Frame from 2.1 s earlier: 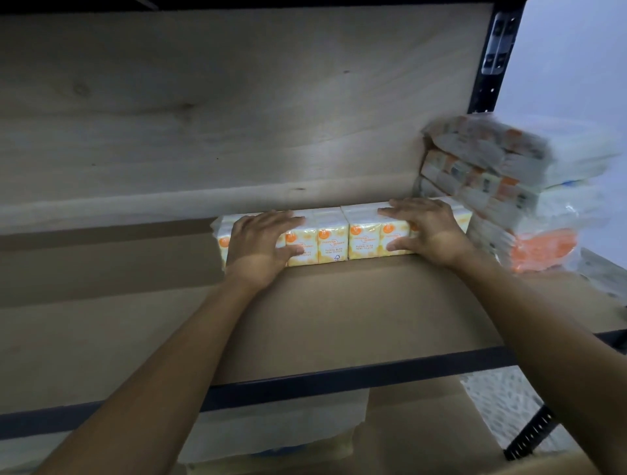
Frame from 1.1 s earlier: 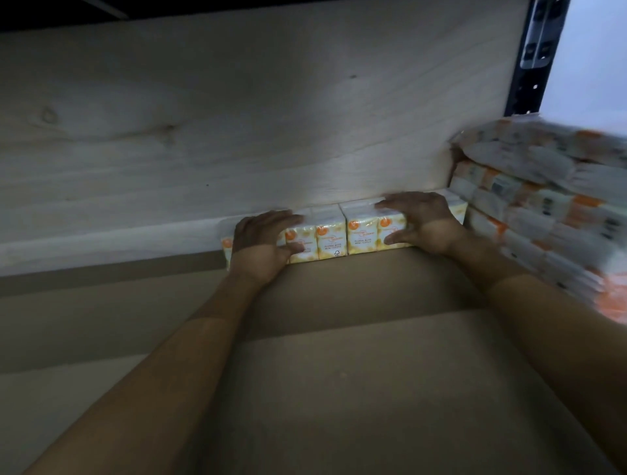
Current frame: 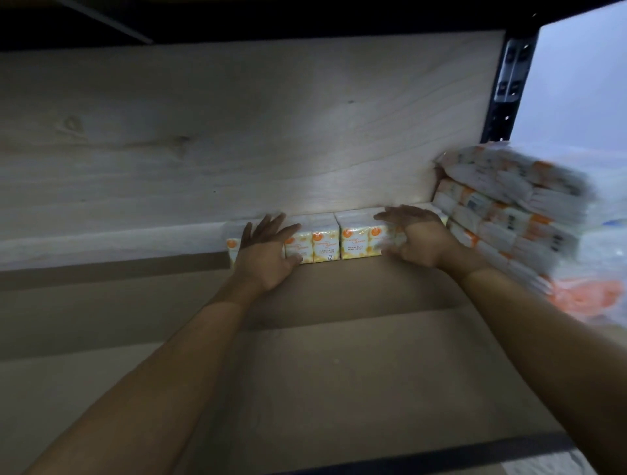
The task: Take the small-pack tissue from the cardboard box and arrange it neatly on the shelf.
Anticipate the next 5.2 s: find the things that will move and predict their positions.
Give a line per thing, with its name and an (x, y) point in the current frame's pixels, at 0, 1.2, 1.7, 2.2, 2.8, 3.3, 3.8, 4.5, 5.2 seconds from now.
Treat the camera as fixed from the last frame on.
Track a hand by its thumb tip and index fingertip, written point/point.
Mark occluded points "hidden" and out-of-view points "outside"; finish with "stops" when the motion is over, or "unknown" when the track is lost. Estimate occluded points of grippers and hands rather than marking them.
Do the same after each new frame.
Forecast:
left hand: (300, 252)/(297, 218) outside outside outside outside outside outside outside outside/(285, 409)
right hand: (381, 248)/(377, 213) outside outside outside outside outside outside unknown

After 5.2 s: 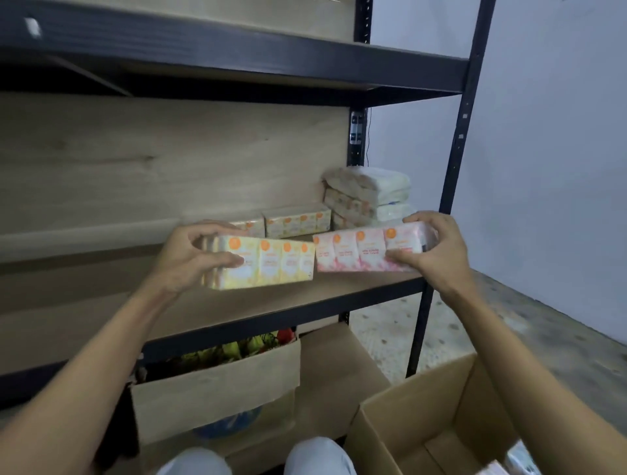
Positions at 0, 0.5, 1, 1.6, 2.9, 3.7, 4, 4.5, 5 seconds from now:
yellow tissue pack: (261, 261) (230, 276) (232, 269) (218, 266) (228, 248) (227, 245) (227, 245) (227, 245) (232, 240)
pink tissue pack: (372, 249) (319, 261) (310, 262) (317, 254) (310, 232) stops
left hand: (241, 263)/(247, 235) (219, 293)/(220, 265) (238, 291)/(227, 256) (215, 277)/(216, 237) (239, 248)/(238, 226) (240, 245)/(238, 225) (240, 246)/(238, 225) (241, 243)/(238, 222) (257, 242)/(252, 229)
right hand: (388, 253)/(406, 222) (329, 279)/(348, 253) (316, 279)/(328, 248) (313, 264)/(314, 227) (296, 246)/(296, 221) (294, 242)/(293, 217) (293, 243)/(293, 217) (294, 243)/(294, 215) (298, 242)/(302, 231)

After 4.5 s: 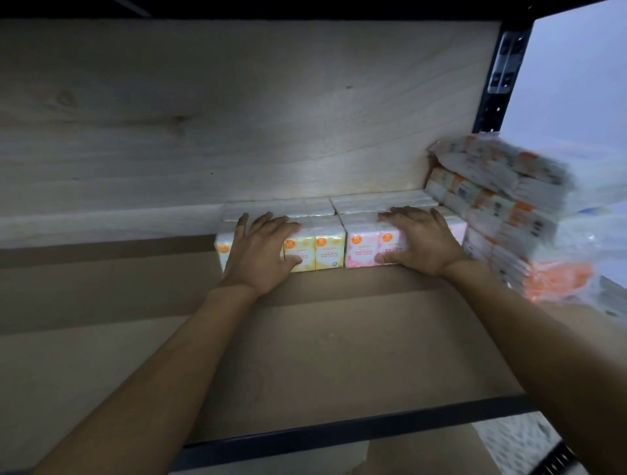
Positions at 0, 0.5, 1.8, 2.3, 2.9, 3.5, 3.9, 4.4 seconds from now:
yellow tissue pack: (282, 245) (285, 231) stops
left hand: (299, 254)/(297, 220) (324, 275)/(317, 244) outside outside outside outside outside outside
right hand: (378, 258)/(382, 212) (393, 275)/(399, 250) outside outside outside outside outside outside

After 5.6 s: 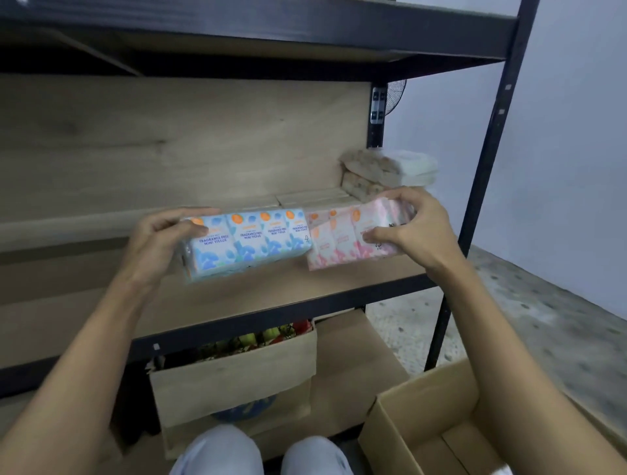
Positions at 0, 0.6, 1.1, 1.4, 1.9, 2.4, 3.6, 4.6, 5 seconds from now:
blue tissue pack: (247, 241) (232, 266) (236, 268) (233, 265) (224, 259) (223, 256) (246, 241) stops
pink tissue pack: (359, 233) (321, 251) (314, 254) (319, 253) (329, 244) (334, 242) (338, 228) stops
left hand: (207, 230)/(217, 213) (205, 274)/(216, 253) (243, 262)/(234, 238) (234, 262)/(232, 249) (251, 259)/(247, 229) (248, 257)/(244, 235) (265, 242)/(263, 222) (266, 241)/(263, 220) (267, 240)/(265, 217)
right hand: (362, 234)/(375, 200) (332, 273)/(341, 241) (307, 260)/(321, 231) (322, 264)/(325, 239) (304, 250)/(311, 215) (313, 255)/(314, 225) (324, 242)/(321, 216) (322, 242)/(319, 213) (324, 238)/(320, 211)

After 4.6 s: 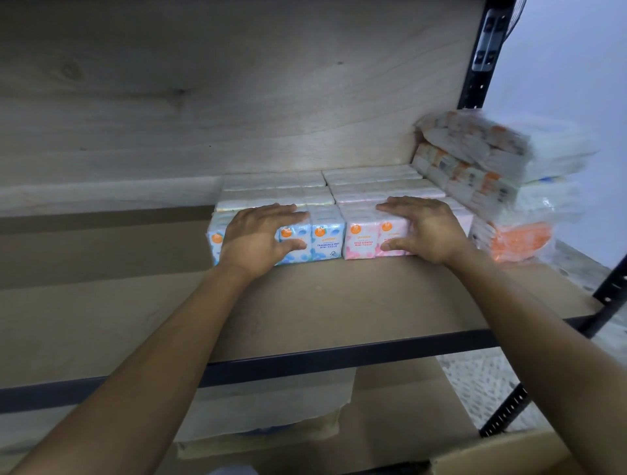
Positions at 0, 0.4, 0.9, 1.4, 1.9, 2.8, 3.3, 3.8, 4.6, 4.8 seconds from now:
left hand: (304, 240)/(302, 210) (304, 241)/(304, 206) (331, 259)/(329, 229) (471, 399)/(468, 352) outside outside outside outside outside outside
right hand: (381, 247)/(380, 204) (384, 242)/(382, 201) (395, 257)/(396, 230) (483, 410)/(480, 366) outside outside outside outside outside outside

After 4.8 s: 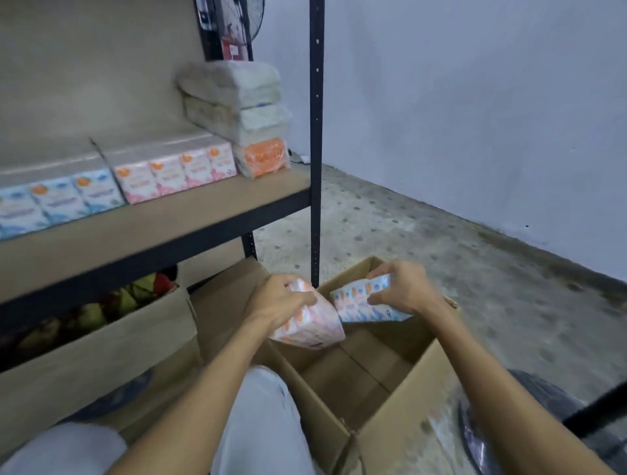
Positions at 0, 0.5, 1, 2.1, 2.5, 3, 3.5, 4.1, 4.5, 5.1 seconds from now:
pink tissue pack: (307, 317) (133, 229) outside outside outside outside outside (6, 202) (8, 203) (1, 204)
blue tissue pack: (369, 301) (321, 200) (193, 172) (145, 186) (167, 184) (172, 178) (174, 173) (175, 169) stops
left hand: (315, 298)/(309, 296) (157, 192)/(163, 177) outside (15, 206)/outside (48, 219)/(34, 185) (36, 227)/(38, 188) (61, 221)/(55, 185) (65, 215)/(62, 182) (65, 214)/(62, 181) (67, 213)/(58, 175)
right hand: (367, 297)/(369, 277) (335, 197)/(340, 163) (236, 175)/(235, 142) (139, 180)/(142, 153) (162, 202)/(158, 163) (184, 199)/(158, 165) (177, 201)/(164, 159) stops

